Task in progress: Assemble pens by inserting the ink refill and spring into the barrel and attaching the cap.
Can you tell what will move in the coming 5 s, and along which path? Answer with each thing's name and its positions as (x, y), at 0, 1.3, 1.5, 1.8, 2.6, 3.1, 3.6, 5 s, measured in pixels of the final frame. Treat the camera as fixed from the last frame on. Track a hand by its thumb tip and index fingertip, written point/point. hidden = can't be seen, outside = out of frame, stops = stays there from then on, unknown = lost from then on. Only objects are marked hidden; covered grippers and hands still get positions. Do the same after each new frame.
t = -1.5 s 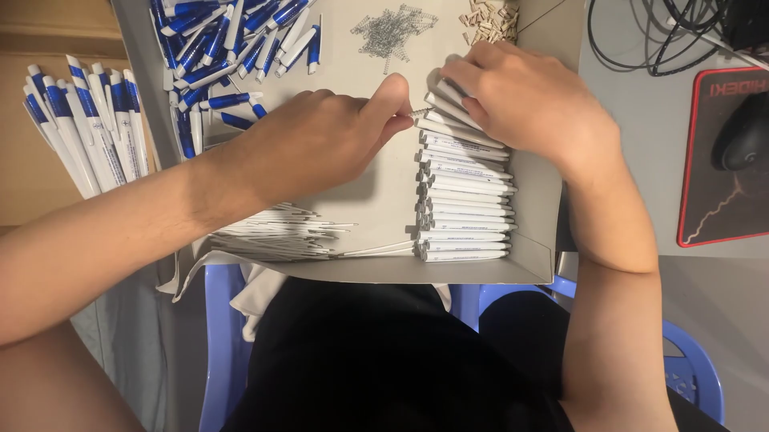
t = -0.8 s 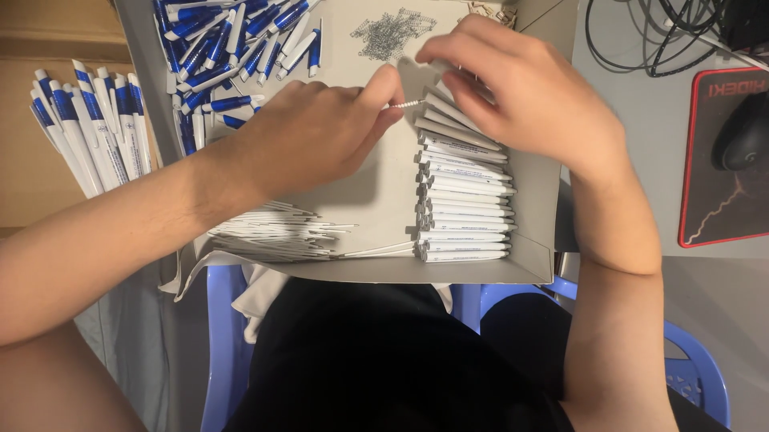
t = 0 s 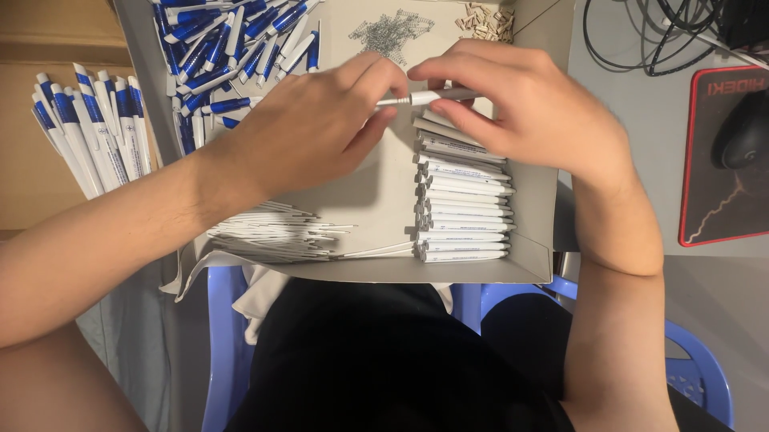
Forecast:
white pen barrel: (442, 95) (423, 95) (425, 104) (411, 128) hidden hidden hidden hidden
left hand: (383, 110)/(387, 97) (383, 91)/(393, 87) (407, 123)/(393, 94) (411, 140)/(403, 102) (406, 151)/(400, 148) (404, 144)/(394, 144) stops
right hand: (435, 99)/(416, 80) (422, 104)/(417, 90) (416, 117)/(412, 101) (410, 135)/(402, 122) (457, 85)/(422, 65) (464, 108)/(430, 101) (486, 79)/(441, 59) (496, 89)/(485, 87)

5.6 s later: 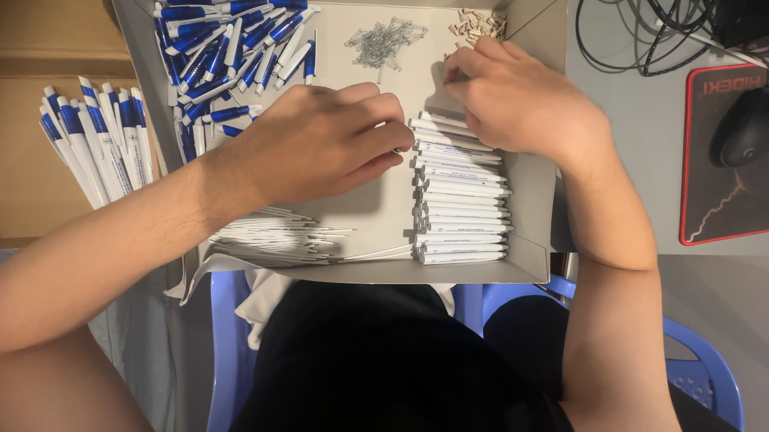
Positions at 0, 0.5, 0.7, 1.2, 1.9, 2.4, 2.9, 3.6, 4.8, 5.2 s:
white pen barrel: hidden (396, 143) (392, 139) (372, 141) (370, 122) (380, 124) (392, 125) hidden hidden hidden
left hand: (400, 146)/(390, 144) (396, 148)/(395, 141) (395, 144)/(391, 131) (371, 153)/(375, 137) (377, 136)/(372, 121) (384, 146)/(374, 126) (385, 141)/(375, 128) (391, 142)/(379, 126) stops
right hand: (477, 105)/(464, 103) (470, 127)/(444, 104) (461, 133)/(432, 104) (417, 125)/(415, 131) (397, 106)/(401, 120) (413, 75)/(409, 78) (403, 115)/(399, 118) (395, 119)/(394, 123) (415, 118)/(408, 126) (410, 122)/(406, 123)

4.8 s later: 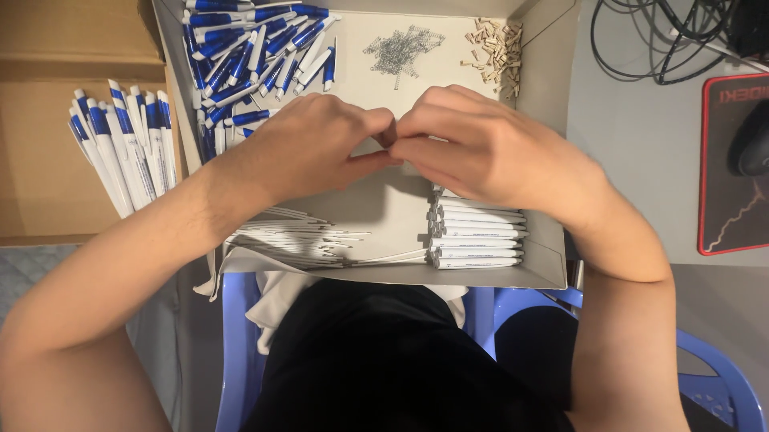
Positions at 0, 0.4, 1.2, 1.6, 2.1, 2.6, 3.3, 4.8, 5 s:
white pen barrel: hidden hidden (396, 149) (396, 147) hidden hidden (379, 154) (432, 139) (429, 138)
left hand: (393, 161)/(380, 148) (391, 162)/(383, 149) (392, 162)/(384, 153) (393, 160)/(383, 154) (393, 162)/(381, 153) (392, 165)/(378, 149) (272, 131)/(274, 143) (381, 148)/(373, 133) (381, 154)/(381, 136)
right hand: (412, 141)/(404, 149) (406, 146)/(402, 146) (406, 140)/(401, 142) (412, 136)/(410, 147) (405, 145)/(402, 147) (395, 155)/(392, 152) (393, 153)/(389, 144) (404, 144)/(377, 104) (406, 144)/(412, 117)

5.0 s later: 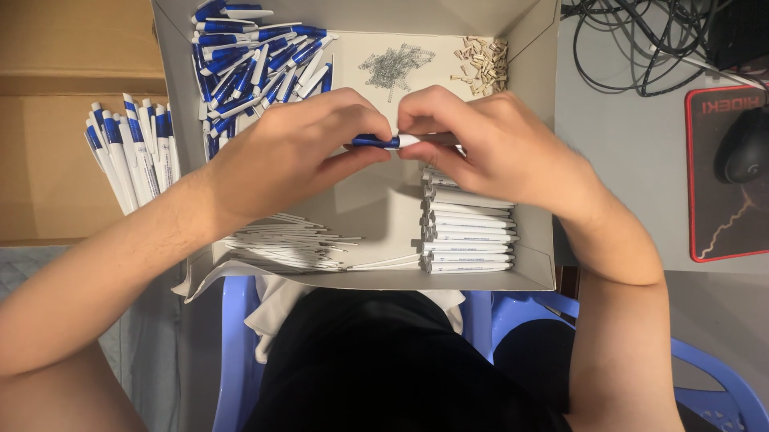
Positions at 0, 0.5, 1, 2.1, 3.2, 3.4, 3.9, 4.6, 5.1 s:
white pen barrel: (430, 140) (425, 150) (417, 136) (428, 165) (424, 172) (423, 173) (416, 183) stops
blue pen cap with white clip: (373, 142) (375, 151) (342, 130) hidden hidden hidden (359, 184) (360, 186) hidden
left hand: (386, 155)/(385, 138) (389, 171)/(405, 140) (359, 140)/(368, 124) (381, 177)/(384, 167) (384, 178)/(380, 183) (382, 181)/(388, 177) (383, 199)/(390, 180) (387, 201)/(390, 184) (386, 194)/(391, 186)
right hand: (408, 147)/(414, 122) (411, 160)/(429, 146) (436, 151)/(426, 126) (448, 180)/(444, 159) (449, 178)/(432, 164) (450, 176)/(434, 172) (451, 182)/(464, 190) (445, 186)/(438, 186) (444, 192)/(436, 180)

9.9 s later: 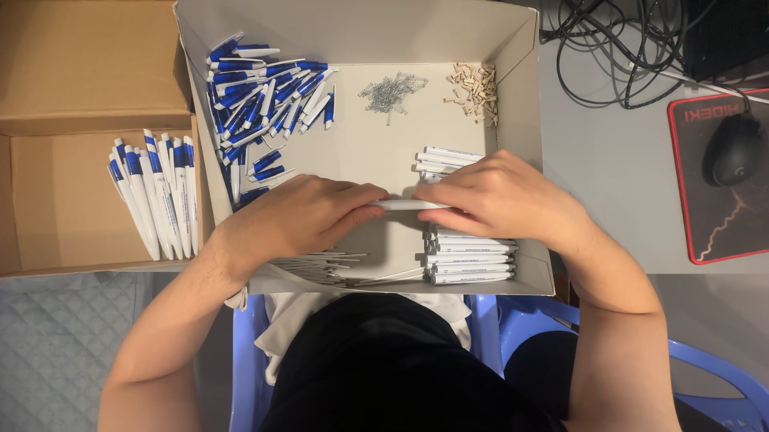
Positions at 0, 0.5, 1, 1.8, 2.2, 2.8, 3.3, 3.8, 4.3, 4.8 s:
white pen barrel: (408, 205) (400, 202) (399, 203) (131, 105) (111, 160) (148, 203) (155, 212) hidden hidden hidden
blue pen cap with white clip: hidden hidden (349, 201) outside (27, 92) (130, 139) (137, 149) hidden hidden hidden
left hand: (381, 212)/(385, 211) (379, 217)/(383, 210) (378, 218)/(385, 194) (32, 89)/(26, 57) (78, 115)/(28, 63) (153, 158)/(127, 129) (155, 169)/(148, 148) (187, 152)/(177, 159) (271, 227)/(276, 229) (279, 233)/(273, 233)

